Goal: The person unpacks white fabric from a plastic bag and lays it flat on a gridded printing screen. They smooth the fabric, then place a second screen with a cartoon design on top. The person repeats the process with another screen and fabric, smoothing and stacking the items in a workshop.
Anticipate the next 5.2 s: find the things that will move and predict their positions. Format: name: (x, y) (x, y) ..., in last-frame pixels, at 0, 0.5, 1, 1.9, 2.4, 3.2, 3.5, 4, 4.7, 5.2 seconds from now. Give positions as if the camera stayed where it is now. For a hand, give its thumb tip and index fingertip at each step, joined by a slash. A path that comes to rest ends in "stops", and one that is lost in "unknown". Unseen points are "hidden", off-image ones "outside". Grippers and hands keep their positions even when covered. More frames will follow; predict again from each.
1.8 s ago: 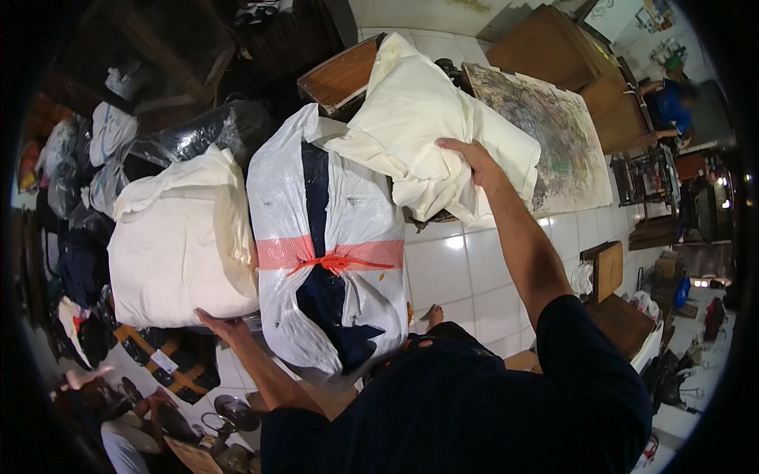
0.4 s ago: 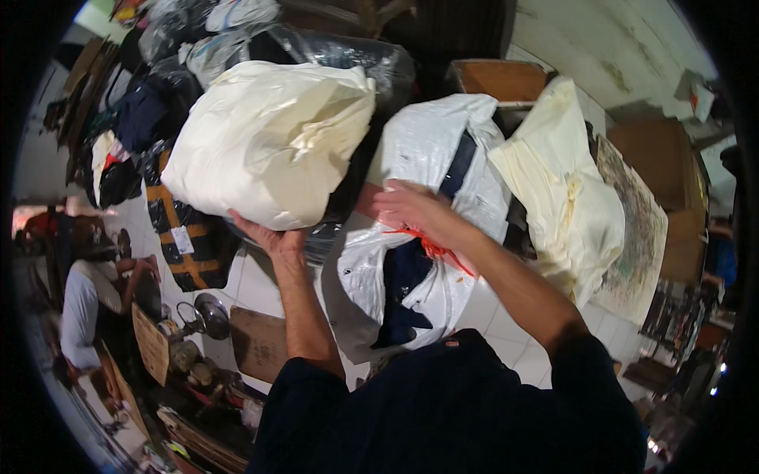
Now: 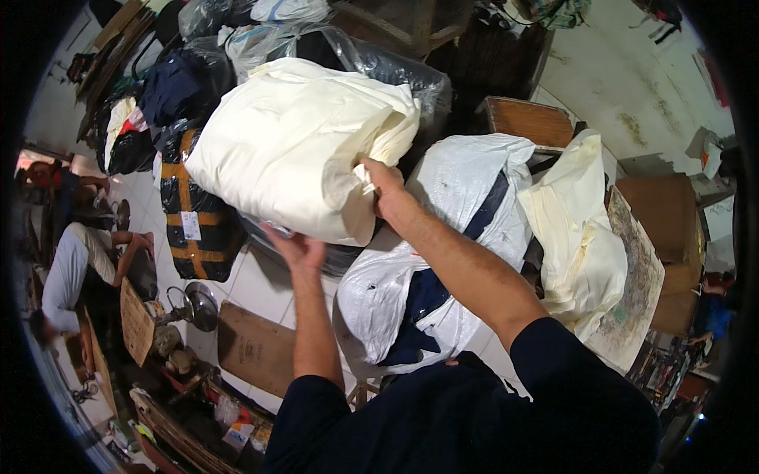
folded cream fabric stack: (304, 147) (398, 226) (415, 246) (473, 271) (479, 265) stops
left hand: (258, 223)/(288, 199) (252, 234)/(275, 218) (252, 235)/(266, 236) (587, 271)/(593, 249) (593, 335)/(597, 310) (602, 303)/(594, 298) (612, 337)/(606, 334) (615, 337)/(609, 339) (632, 305)/(627, 316) (638, 284)/(635, 302)
right hand: (360, 157)/(360, 160) (501, 280)/(502, 245) (523, 303)/(531, 280) (505, 416)/(501, 415) outside unknown

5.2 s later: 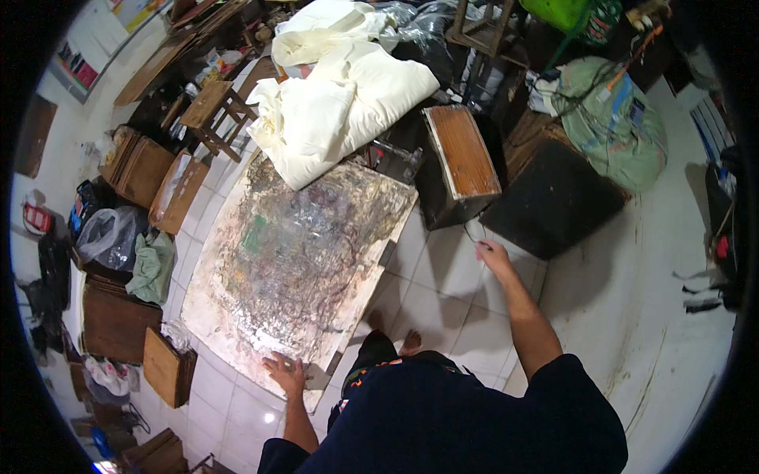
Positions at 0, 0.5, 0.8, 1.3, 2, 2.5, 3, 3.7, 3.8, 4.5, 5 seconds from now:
crumpled cream fabric bundle: (334, 109) (334, 109) (334, 108) (339, 114) (363, 105) stops
left hand: (300, 362)/(273, 351) (286, 326)/(280, 331) (297, 223)/(297, 237) (303, 181)/(310, 184) (318, 156)/(321, 164) (365, 295)/(343, 306) (431, 430)/(435, 440) (404, 464)/outside (405, 464)/outside (405, 470)/outside outside
right hand: (475, 246)/(476, 247) (411, 105)/(433, 81) (369, 72)/(382, 65) (365, 69)/(377, 61) (436, 83)/(440, 90) (475, 10)/(450, 32) outside (338, 411)/(331, 409) (355, 415)/(348, 415) (388, 401)/(384, 393) (402, 403)/(383, 391)

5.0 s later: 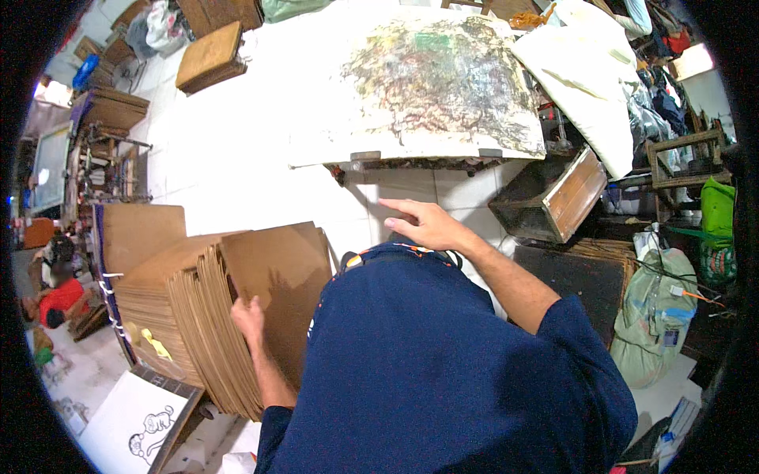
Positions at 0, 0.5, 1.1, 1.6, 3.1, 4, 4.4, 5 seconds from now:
black gridded board: (275, 302) (327, 82) (376, 89) (370, 86) (358, 80) (379, 84) (355, 74) (354, 100)
left hand: (254, 298)/(247, 296) (329, 180)/(331, 145) (320, 179)/(297, 169) (282, 171)/(291, 181) (242, 110)/(248, 122) (271, 104)/(250, 100) (288, 166)/(277, 153) (243, 175)/(246, 175)
right hand: (388, 227)/(384, 205) (459, 127)/(408, 139) (490, 154)/(480, 144) (519, 145)/(502, 138) (461, 200)/(450, 200) (413, 207)/(406, 204) (367, 164)/(362, 172) (405, 172)/(404, 171)

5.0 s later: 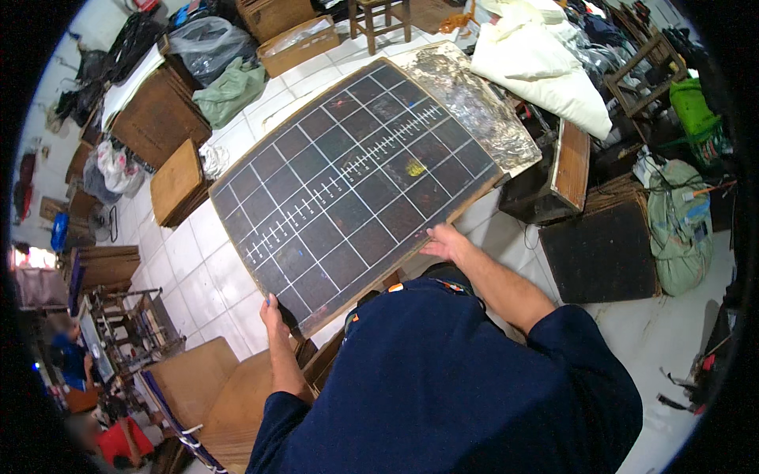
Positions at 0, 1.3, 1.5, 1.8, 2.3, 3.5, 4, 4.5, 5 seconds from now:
black gridded board: (346, 180) (381, 162) (356, 152) (356, 158) (358, 162) (367, 159) stops
white fabric shirt panel: hidden hidden hidden hidden hidden hidden hidden (517, 51) (553, 36)
left hand: (275, 294)/(276, 292) (318, 253)/(316, 256) (335, 253)/(333, 259) (421, 265)/(424, 272) (261, 256)/(264, 259) (475, 228)/(471, 229) (487, 180)/(483, 178) (468, 160)/(458, 161) (536, 50)/(535, 28)
right hand: (424, 225)/(422, 223) (457, 254)/(454, 258) (463, 206)/(460, 210) (473, 224)/(484, 224) (490, 229)/(484, 231) (553, 284)/(550, 284) (561, 192)/(558, 192) (539, 49)/(541, 51) (548, 40)/(546, 36)

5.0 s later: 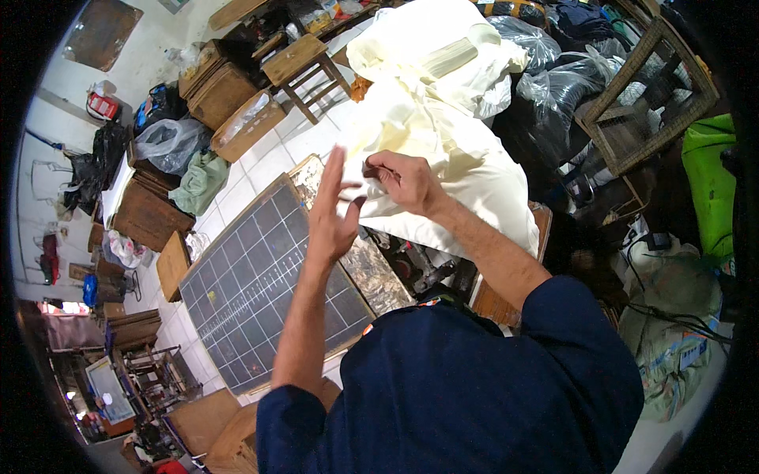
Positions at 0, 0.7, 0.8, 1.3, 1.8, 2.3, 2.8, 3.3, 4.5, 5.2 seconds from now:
white fabric shirt panel: (397, 148) (363, 66) (351, 62) (263, 94) (199, 232) (185, 377) (258, 339) (264, 344) (235, 322) (219, 328)
left hand: (355, 202)/(345, 163) outside outside (80, 154)/(77, 149) (113, 307)/(113, 307) (166, 417)/(159, 411) (260, 401)/(256, 396) (245, 409)/(239, 405) (264, 394)/(263, 393) (244, 370)/(249, 361)
right hand: (382, 167)/(380, 158) (416, 32)/(421, 18) (436, 13)/outside unknown

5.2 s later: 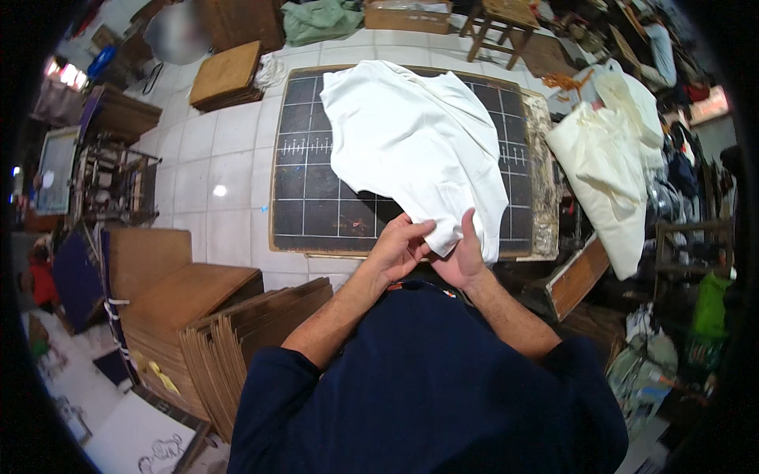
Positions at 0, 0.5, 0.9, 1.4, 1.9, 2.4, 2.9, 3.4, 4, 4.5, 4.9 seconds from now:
white fabric shirt panel: (421, 148) (423, 189) (429, 211) (438, 149) (416, 20) (411, 111) (421, 136) (418, 145) (417, 157) (412, 164) (419, 166)
left hand: (426, 219)/(430, 212) (356, 132)/(374, 131) (269, 147)/(283, 140) (230, 86)/(243, 84) (225, 22)/(236, 15) (289, 138)/(295, 144) (296, 180)/(298, 187) (294, 208)/(296, 215) (296, 229)/(298, 235) (295, 243)/(298, 249) (294, 250)/(295, 255)
right hand: (461, 213)/(426, 220) (463, 309)/(465, 285) (612, 278)/(608, 260) (619, 104)/(608, 99) (628, 91)/(615, 82) (540, 149)/(539, 157) (549, 188)/(548, 191) (547, 205)/(543, 207) (547, 219)/(543, 222) (548, 232)/(542, 237) (544, 238)/(540, 241)

